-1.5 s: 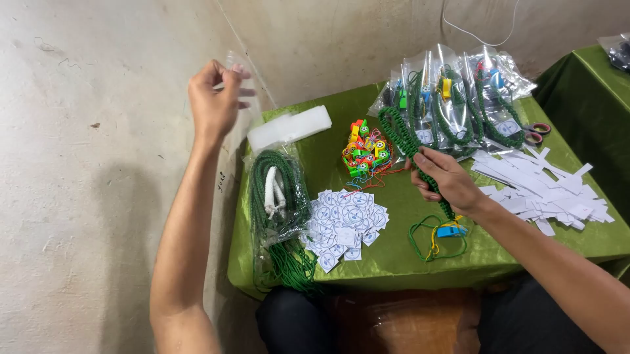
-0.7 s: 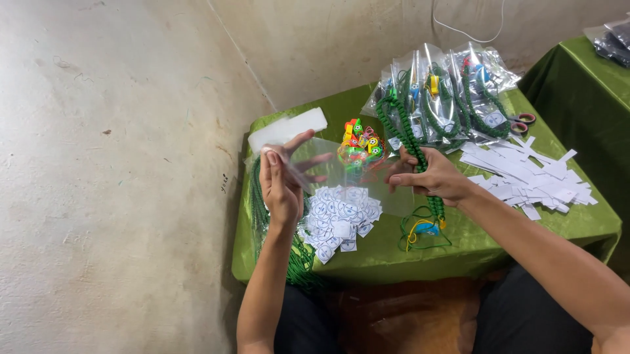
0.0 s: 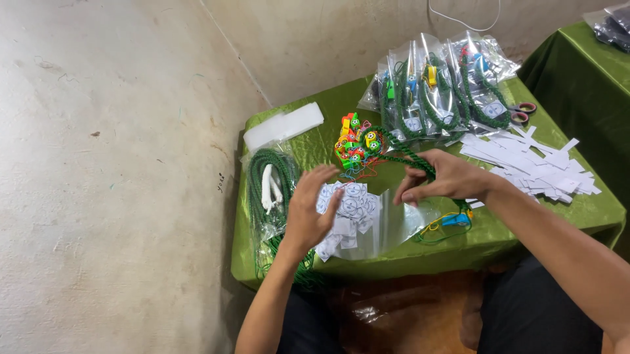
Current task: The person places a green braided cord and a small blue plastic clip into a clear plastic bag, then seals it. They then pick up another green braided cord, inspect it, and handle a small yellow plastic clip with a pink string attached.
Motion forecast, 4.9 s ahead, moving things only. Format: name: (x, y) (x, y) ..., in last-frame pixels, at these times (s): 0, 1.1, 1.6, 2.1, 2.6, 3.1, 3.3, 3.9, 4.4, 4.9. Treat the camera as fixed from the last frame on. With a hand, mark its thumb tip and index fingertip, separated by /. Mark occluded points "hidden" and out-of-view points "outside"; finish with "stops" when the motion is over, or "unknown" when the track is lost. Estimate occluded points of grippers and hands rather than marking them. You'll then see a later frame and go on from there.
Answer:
clear plastic bag: (379, 224) (370, 240) (350, 243) (351, 245) (353, 246) (353, 246) (351, 249) (387, 279) (377, 300) (374, 287)
green braided cord with blue whistle: (423, 172) (427, 184) (417, 198) (416, 202) (417, 203) (418, 205) (418, 213) (400, 251) (399, 259) (387, 243)
left hand: (343, 191)/(341, 170) (377, 230)/(378, 219) (362, 230)/(357, 228) (367, 237)/(359, 234) (364, 235)/(358, 233) (363, 233)/(357, 232) (366, 236)/(360, 235) (402, 273)/(393, 266) (403, 275)/(391, 273) (393, 249)/(387, 246)
right hand: (403, 200)/(425, 180) (412, 161)/(410, 194) (415, 190)/(436, 201) (414, 198)/(431, 211) (414, 199)/(436, 208) (415, 201)/(440, 207) (414, 212)/(431, 224) (408, 250)/(417, 256) (414, 259)/(385, 237) (396, 218)/(398, 214)

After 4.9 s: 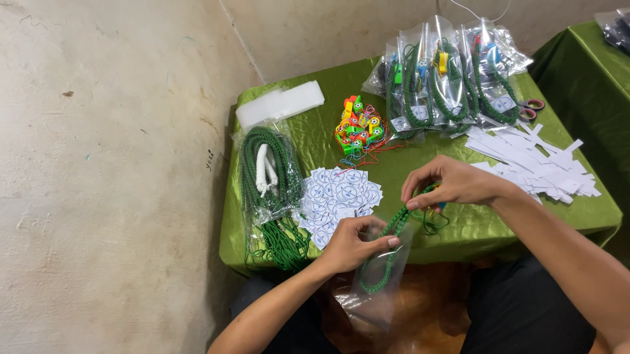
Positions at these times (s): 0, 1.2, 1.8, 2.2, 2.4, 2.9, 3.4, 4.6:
clear plastic bag: (376, 277) (377, 258) (387, 242) (379, 256) (379, 259) (375, 262) (376, 259) (388, 237)
green braided cord with blue whistle: (394, 234) (383, 248) (388, 240) (383, 249) (385, 252) (379, 248) (380, 246) (390, 225)
left hand: (398, 240)/(390, 236) (395, 239)/(387, 232) (411, 259)/(409, 238) (399, 271)/(398, 223) (403, 275)/(403, 225) (398, 263)/(397, 224) (394, 259)/(390, 219) (401, 267)/(398, 222)
right hand: (406, 208)/(407, 205) (388, 244)/(383, 241) (391, 212)/(386, 215) (406, 227)/(384, 194) (418, 239)/(386, 213) (413, 193)/(405, 177) (411, 192)/(401, 180) (401, 223)/(400, 218)

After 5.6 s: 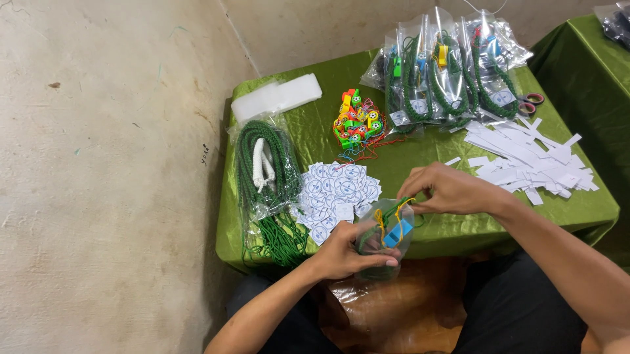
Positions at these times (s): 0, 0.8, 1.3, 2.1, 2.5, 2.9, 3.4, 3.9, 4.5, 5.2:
clear plastic bag: (384, 239) (387, 242) (388, 242) (407, 256) (409, 264) (391, 251) (384, 251) (384, 248) (380, 239) (385, 240)
green braided cord with blue whistle: (386, 231) (394, 231) (394, 233) (405, 257) (409, 262) (393, 244) (387, 244) (385, 241) (382, 234) (385, 235)
left hand: (403, 267)/(382, 256) (399, 266)/(400, 242) (399, 268)/(398, 245) (407, 282)/(404, 259) (414, 289)/(404, 268) (402, 268)/(398, 247) (399, 269)/(397, 240) (395, 263)/(391, 239) (391, 255)/(388, 234) (396, 260)/(393, 239)
right hand: (402, 211)/(398, 211) (429, 182)/(435, 173) (431, 205)/(428, 197) (407, 259)/(391, 215) (409, 268)/(391, 240) (443, 235)/(390, 198) (409, 215)/(400, 208) (392, 240)/(372, 205) (389, 252)/(389, 228) (396, 260)/(387, 192)

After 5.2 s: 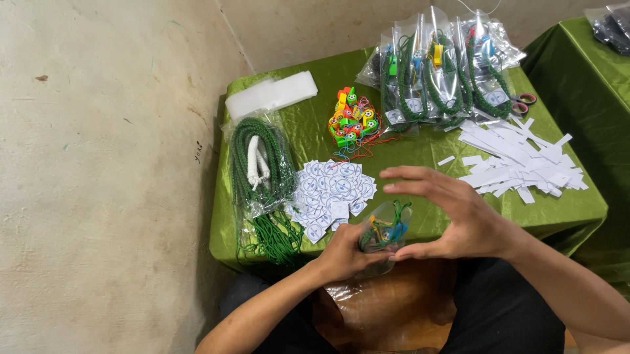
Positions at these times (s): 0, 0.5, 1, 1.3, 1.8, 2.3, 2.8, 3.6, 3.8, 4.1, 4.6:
clear plastic bag: (382, 238) (382, 236) (380, 239) (381, 239) (381, 241) (402, 255) (388, 221) (450, 265) (437, 255) (425, 244) (388, 222)
green braided cord with blue whistle: (382, 233) (383, 230) (382, 233) (383, 234) (381, 237) (397, 257) (382, 231) (437, 272) (426, 262) (415, 249) (385, 226)
small printed paper label: hidden hidden hidden hidden hidden hidden hidden (353, 210) (351, 204) (356, 182) (398, 161)
left hand: (393, 258)/(390, 237) (395, 258)/(394, 231) (392, 257)/(392, 226) (393, 260)/(393, 233) (395, 262)/(394, 227) (402, 289)/(406, 248) (396, 259)/(400, 220) (430, 306)/(446, 263) (428, 295)/(443, 257) (423, 282)/(438, 238) (398, 250)/(397, 219)
right hand: (394, 258)/(385, 190) (418, 194)/(409, 186) (409, 218)/(409, 222) (403, 209)/(392, 206) (383, 233)/(388, 232) (403, 247)/(403, 247) (401, 150)/(390, 148) (339, 219)/(343, 219) (337, 210)/(338, 208) (349, 182)/(350, 182) (406, 153)/(400, 149)

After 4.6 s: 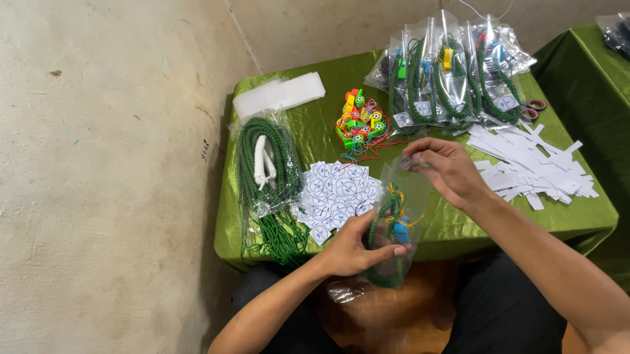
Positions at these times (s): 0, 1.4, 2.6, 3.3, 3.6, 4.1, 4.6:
clear plastic bag: (396, 224) (403, 222) (413, 229) (390, 215) (358, 203) (446, 89) (489, 60)
green braided cord with blue whistle: (392, 228) (397, 225) (410, 237) (390, 222) (360, 203) (441, 96) (484, 65)
small printed paper label: (406, 163) hidden (408, 238) (390, 267) (383, 258) (442, 168) (496, 107)
left hand: (405, 252)/(405, 222) (395, 247)/(394, 224) (408, 278)/(415, 230) (400, 246)/(399, 223) (372, 216)/(369, 196) (374, 213)/(358, 166) (376, 219)/(366, 176)
right hand: (414, 155)/(408, 151) (448, 199)/(431, 191) (421, 221)/(420, 219) (416, 226)/(443, 153) (384, 242)/(375, 213) (455, 148)/(458, 124) (495, 85)/(499, 67)

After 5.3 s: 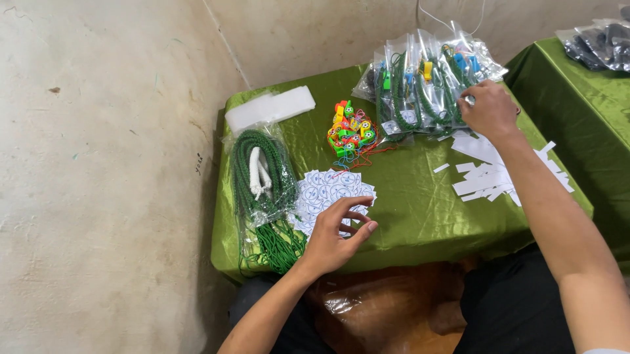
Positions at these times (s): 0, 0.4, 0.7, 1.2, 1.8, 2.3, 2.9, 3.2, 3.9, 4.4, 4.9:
left hand: (374, 223)/(374, 203) (345, 222)/(343, 215) (305, 228)/(302, 241) (269, 210)/(252, 194) (255, 212)/(252, 215) (249, 206)/(250, 218) (252, 210)/(250, 223) (251, 210)/(238, 206) (244, 205)/(253, 197) (250, 225)/(245, 209) (287, 220)/(282, 231)
right hand: (458, 98)/(462, 97) (467, 98)/(471, 95) (454, 104)/(454, 101) (452, 105)/(453, 100) (448, 110)/(450, 106) (446, 113)/(449, 109) (444, 115)/(447, 111) (443, 115)/(447, 112) (442, 116)/(446, 113) (440, 117)/(444, 115) (437, 121)/(440, 117)

